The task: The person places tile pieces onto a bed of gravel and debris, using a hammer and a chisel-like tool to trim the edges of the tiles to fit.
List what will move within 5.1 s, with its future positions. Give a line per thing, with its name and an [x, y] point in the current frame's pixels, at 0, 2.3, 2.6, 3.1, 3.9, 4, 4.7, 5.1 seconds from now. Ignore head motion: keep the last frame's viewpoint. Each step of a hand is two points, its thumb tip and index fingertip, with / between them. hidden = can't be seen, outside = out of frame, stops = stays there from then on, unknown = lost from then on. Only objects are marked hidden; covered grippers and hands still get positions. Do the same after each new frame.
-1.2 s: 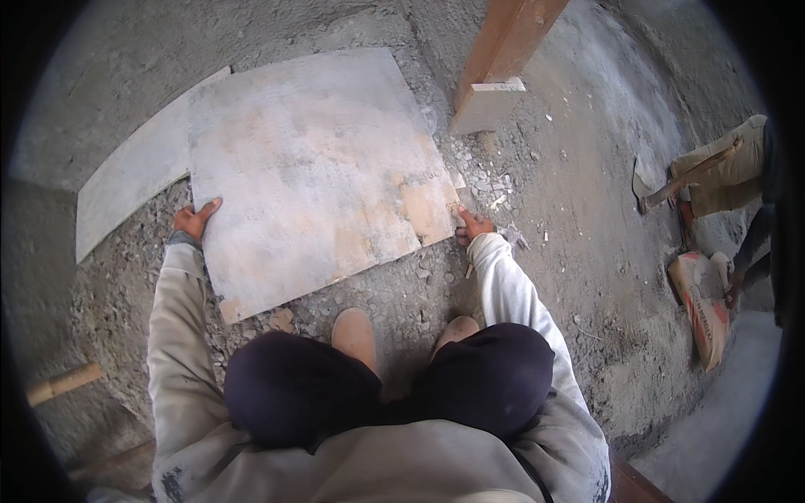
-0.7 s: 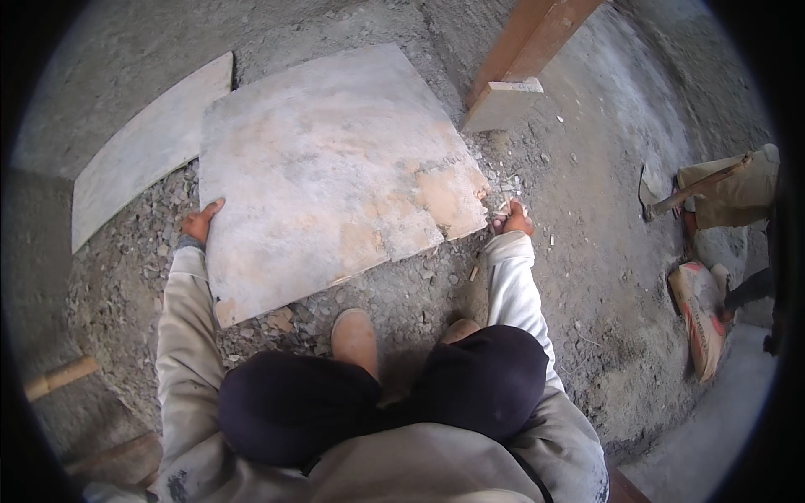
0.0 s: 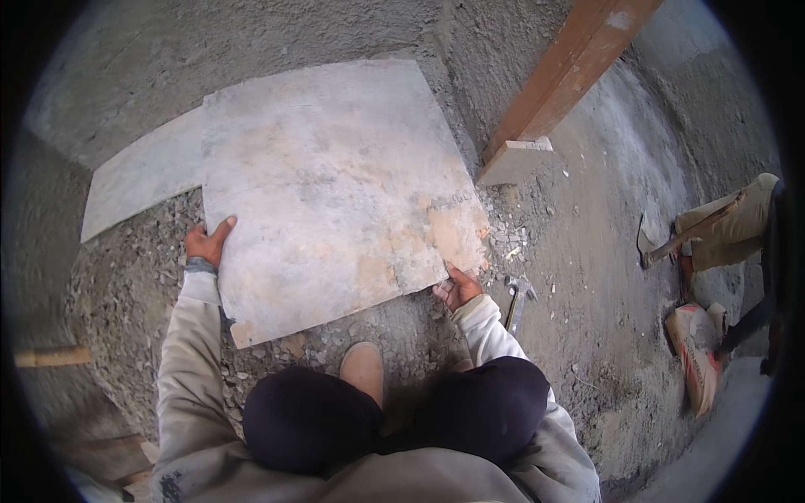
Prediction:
large worn whitish square panel with a chipped corner: [337, 195] [368, 139] [366, 146] [287, 188] [269, 212] [275, 215] stops
claw hammer: [516, 306] [516, 306] [516, 306] [516, 306] [467, 160] [445, 121] [434, 71] [429, 63]
left hand: [230, 218]/[217, 220] [263, 150]/[247, 163] [265, 158]/[253, 174] [170, 216]/[174, 241] [173, 256]/[171, 277] [176, 262]/[173, 284] [173, 267]/[170, 282] [174, 269]/[170, 284]
right hand: [453, 262]/[450, 256] [449, 198]/[446, 201] [449, 204]/[447, 210] [419, 273]/[416, 287] [462, 172]/[457, 166] [441, 134]/[447, 139] [428, 90]/[439, 95] [430, 83]/[443, 66]

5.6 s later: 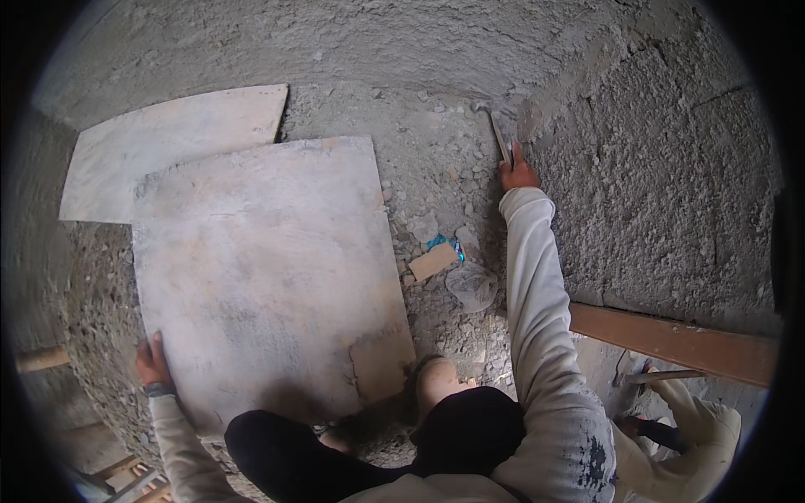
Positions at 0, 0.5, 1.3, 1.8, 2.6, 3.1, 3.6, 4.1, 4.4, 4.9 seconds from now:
large worn whitish square panel with a chipped corner: [268, 277] [269, 278] [269, 279] [268, 279] [276, 296] [255, 319] [326, 268] [369, 256] [379, 252] [386, 236]
claw hammer: [501, 142] [507, 152] [499, 173] [485, 187] [486, 356] [486, 388] stops
left hand: [156, 335]/[153, 342] [158, 335]/[157, 343] [157, 335]/[155, 340] [156, 334]/[156, 341] [165, 336]/[161, 354] [146, 352]/[140, 358] [181, 264]/[172, 277] [243, 252]/[227, 263] [244, 230]/[224, 239] [256, 201]/[236, 207]
right hand: [505, 165]/[519, 147] [503, 176]/[517, 163] [501, 195]/[515, 178] [483, 198]/[498, 170] [484, 389]/[504, 369] [371, 379]/[370, 371] [449, 340]/[445, 337] [468, 336]/[468, 337] [457, 346]/[458, 345] [453, 333]/[451, 334]

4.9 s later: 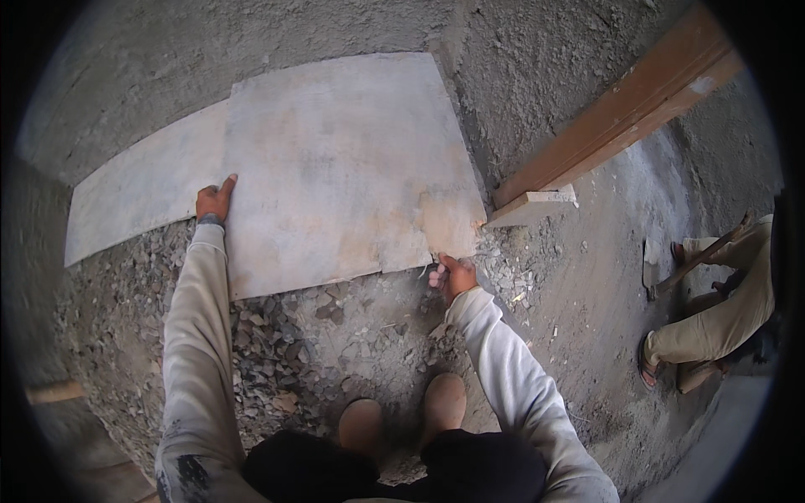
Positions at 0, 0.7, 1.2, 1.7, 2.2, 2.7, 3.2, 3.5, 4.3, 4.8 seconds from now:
large worn whitish square panel with a chipped corner: [350, 174] [357, 178] [339, 224] [356, 254] [322, 264] [359, 276] [364, 276] [374, 271] [368, 262] [359, 256]
claw hammer: [499, 307] [499, 307] [499, 307] [499, 309] [533, 314] [552, 376] [530, 357] [517, 342] [535, 336] [538, 338]
left hand: [235, 177]/[219, 194] [246, 198]/[223, 205] [207, 248]/[191, 263] [285, 314]/[272, 320] [358, 347]/[370, 347] [392, 356]/[396, 355] [397, 373]/[404, 379] [408, 380]/[432, 353] [411, 356]/[433, 336] [410, 353]/[433, 334]
right hand: [443, 254]/[442, 258] [457, 248]/[458, 253] [443, 316]/[442, 315] [502, 320]/[511, 310] [536, 337]/[551, 339] [538, 390]/[536, 393] [520, 378]/[521, 378] [507, 368]/[517, 362] [529, 362]/[536, 359] [536, 364]/[545, 357]

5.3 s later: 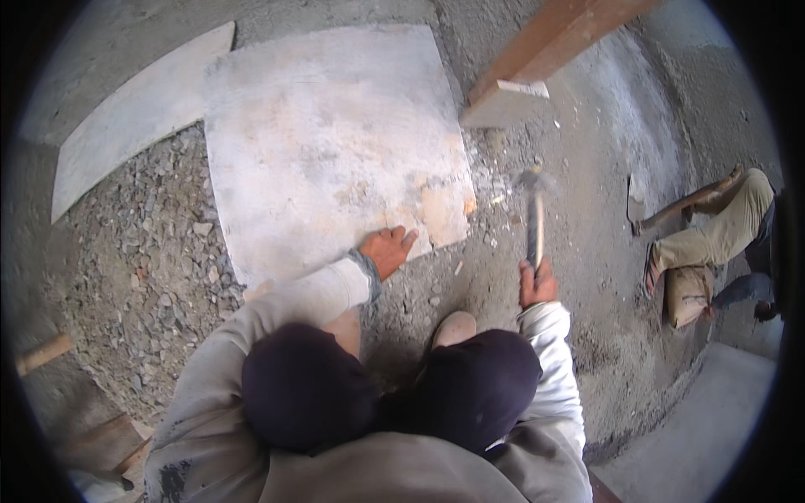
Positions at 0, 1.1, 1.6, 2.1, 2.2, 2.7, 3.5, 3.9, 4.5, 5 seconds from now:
large worn whitish square panel with a chipped corner: [333, 148] [339, 152] [351, 161] [344, 166] [343, 168] [346, 167] [439, 7] [364, 137] [375, 143] [410, 139]
claw hammer: [535, 226] [563, 218] [515, 257] [525, 243] stops
left hand: [393, 244]/[415, 225] [393, 251]/[415, 232] [389, 253]/[416, 232] [383, 260]/[409, 239] [386, 260]/[410, 240] [375, 267]/[404, 240] [254, 164]/[309, 60] [360, 244]/[406, 195] [365, 252]/[414, 205] [358, 233]/[418, 186]
right hand: [528, 262]/[534, 261] [531, 257]/[532, 255] [497, 283]/[495, 290] [466, 199]/[467, 208] [466, 201]/[470, 211] [486, 199]/[480, 215] [588, 36]/[544, 34] [522, 170]/[515, 196] [519, 192]/[513, 205] [504, 206]/[533, 172]

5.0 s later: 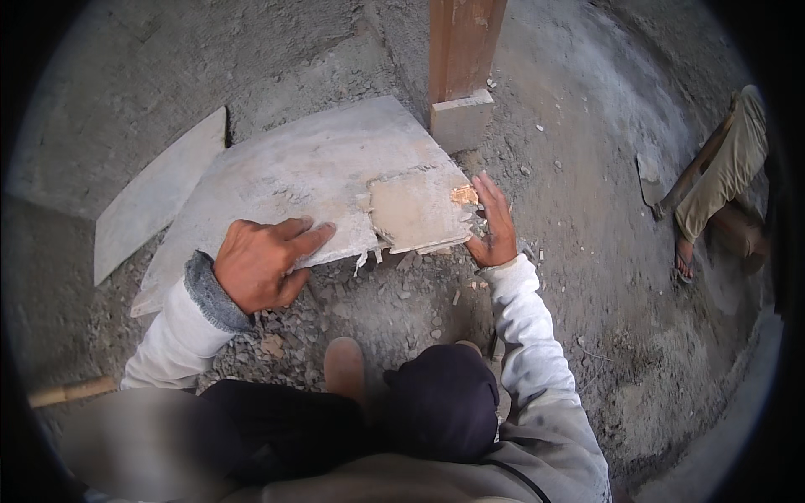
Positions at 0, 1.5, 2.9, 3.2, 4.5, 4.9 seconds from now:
large worn whitish square panel with a chipped corner: [314, 189] [279, 91] [273, 53] [275, 42] [223, 157] [260, 71]
left hand: [290, 272]/[329, 225] [217, 92]/[251, 66] [246, 6]/[250, 10] outside [160, 138]/[179, 96] [213, 31]/[231, 18]
right hand: [463, 225]/[484, 182] [452, 71]/[440, 69] [444, 26]/[444, 9] [434, 14]/outside [520, 108]/[473, 139] [438, 111]/[423, 134]

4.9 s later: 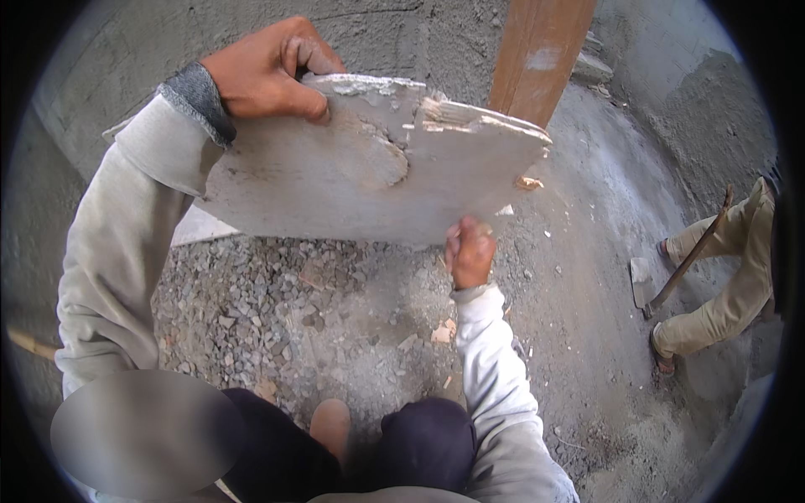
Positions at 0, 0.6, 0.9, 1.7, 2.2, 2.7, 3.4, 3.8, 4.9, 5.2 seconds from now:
large worn whitish square panel with a chipped corner: [352, 170] [348, 192] [341, 206] [361, 192] [337, 250] [309, 349] [325, 329] [288, 304] [339, 206] [332, 215]
left hand: [323, 117]/[335, 105] [326, 148]/[336, 135] [320, 164]/[330, 147] [329, 127]/[345, 117] [312, 248]/[335, 223] [323, 426]/[348, 397] [212, 349]/[199, 359] [195, 321]/[192, 338] [262, 254]/[244, 268] [259, 254]/[240, 266]
right hand: [470, 224]/[453, 240] [544, 194]/[530, 228] [549, 205]/[536, 232] [539, 197]/[514, 213] [544, 280]/[560, 281] [507, 388]/[483, 382] [473, 399]/[474, 359] [499, 355]/[492, 321] [434, 256]/[443, 252] [430, 267]/[438, 266]

